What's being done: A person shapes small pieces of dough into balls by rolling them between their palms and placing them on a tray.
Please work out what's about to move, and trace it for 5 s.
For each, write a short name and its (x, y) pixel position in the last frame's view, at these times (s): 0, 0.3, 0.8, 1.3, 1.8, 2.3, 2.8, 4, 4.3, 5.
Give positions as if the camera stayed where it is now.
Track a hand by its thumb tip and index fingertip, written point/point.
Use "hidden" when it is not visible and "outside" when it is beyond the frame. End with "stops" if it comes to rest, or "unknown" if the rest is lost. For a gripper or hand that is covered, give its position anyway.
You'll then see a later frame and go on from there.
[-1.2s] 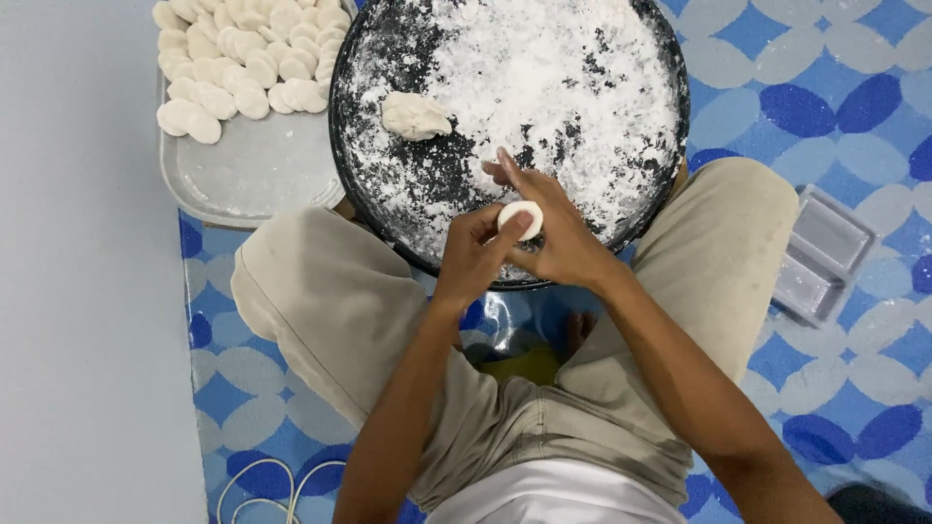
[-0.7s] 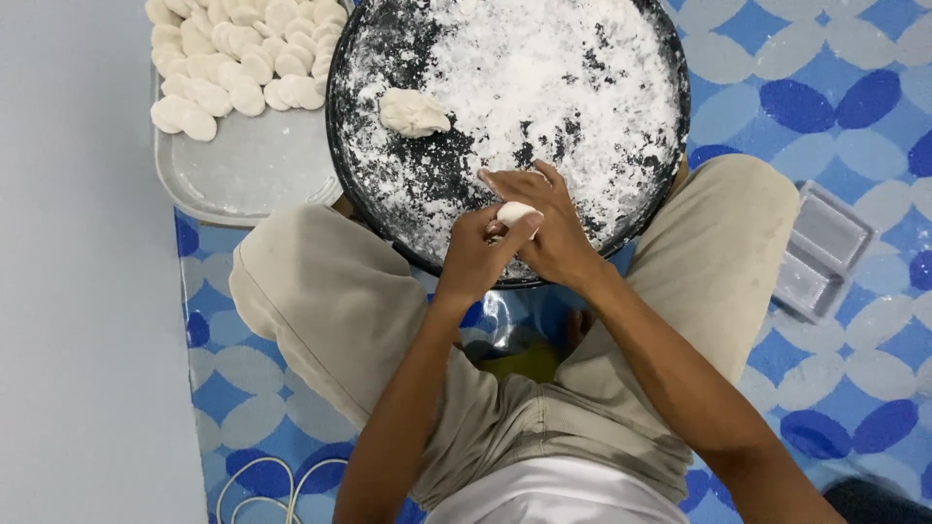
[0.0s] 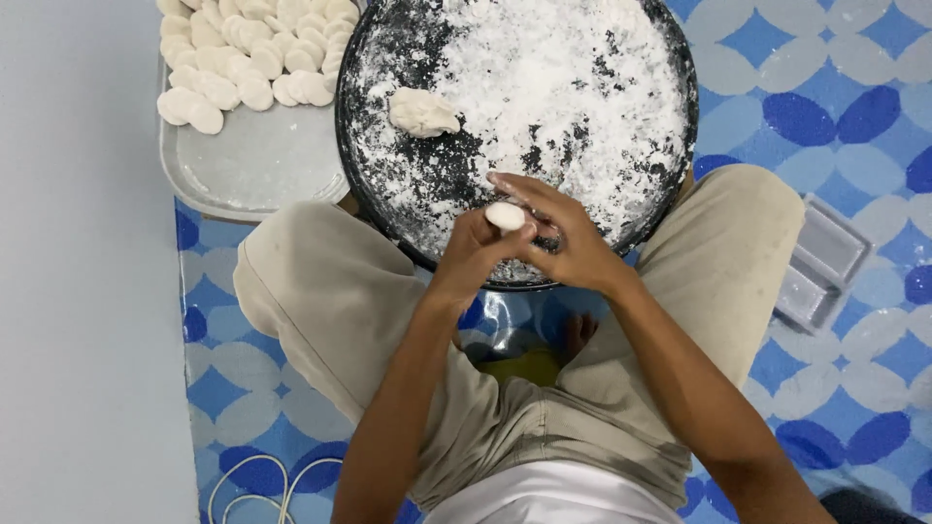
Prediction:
small round white dough piece: (505, 217) (511, 212) (523, 221) (540, 236) (532, 235) (532, 210) (535, 227) (537, 197) (530, 228) (553, 224)
left hand: (540, 224)/(541, 227) (526, 216)/(545, 209) (524, 226)/(542, 229) (532, 234)/(542, 251) (532, 235)/(548, 227) (529, 203)/(560, 228) (529, 224)/(530, 200) (539, 203)/(534, 170) (532, 227)/(525, 180) (556, 234)/(561, 213)
right hand: (505, 247)/(490, 180) (510, 235)/(505, 197) (515, 250)/(506, 195) (502, 264)/(499, 205) (496, 244)/(491, 209) (540, 198)/(502, 187) (515, 242)/(502, 173) (567, 175)/(522, 147) (503, 275)/(510, 152) (512, 236)/(530, 156)

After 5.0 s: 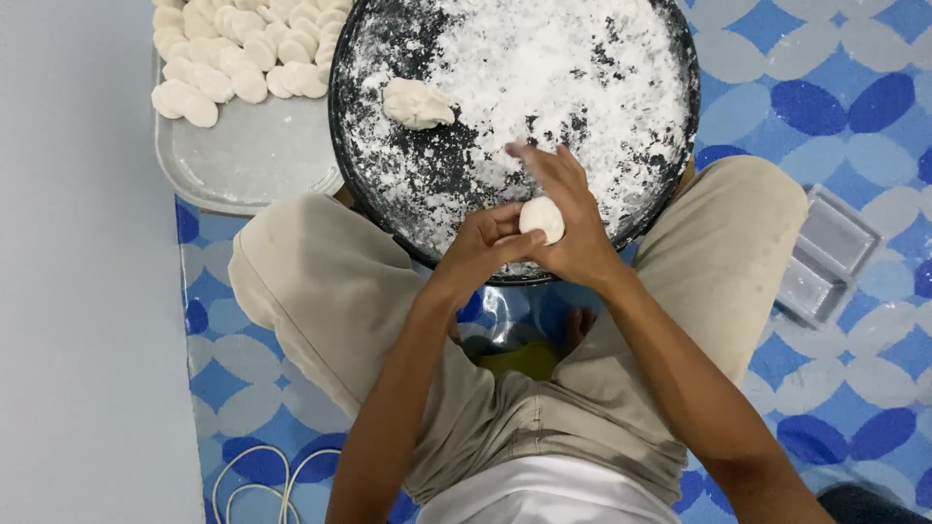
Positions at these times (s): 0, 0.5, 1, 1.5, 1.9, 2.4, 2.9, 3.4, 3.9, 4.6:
small round white dough piece: (542, 220) (535, 231) (536, 226) (522, 226) (538, 223) (526, 230) (535, 228) (520, 216) (529, 216) (533, 223)
left hand: (544, 230)/(551, 208) (539, 239)/(542, 216) (542, 228)/(551, 240) (527, 221)/(531, 213) (544, 232)/(551, 218) (522, 220)/(539, 225) (539, 235)/(549, 240) (535, 225)/(538, 233) (512, 213)/(536, 207) (545, 235)/(547, 234)
right hand: (501, 232)/(517, 150) (495, 247)/(501, 160) (491, 235)/(497, 169) (496, 240)/(486, 173) (498, 231)/(496, 171) (494, 248)/(487, 185) (496, 231)/(490, 193) (493, 222)/(501, 167) (490, 239)/(496, 159) (503, 224)/(506, 172)

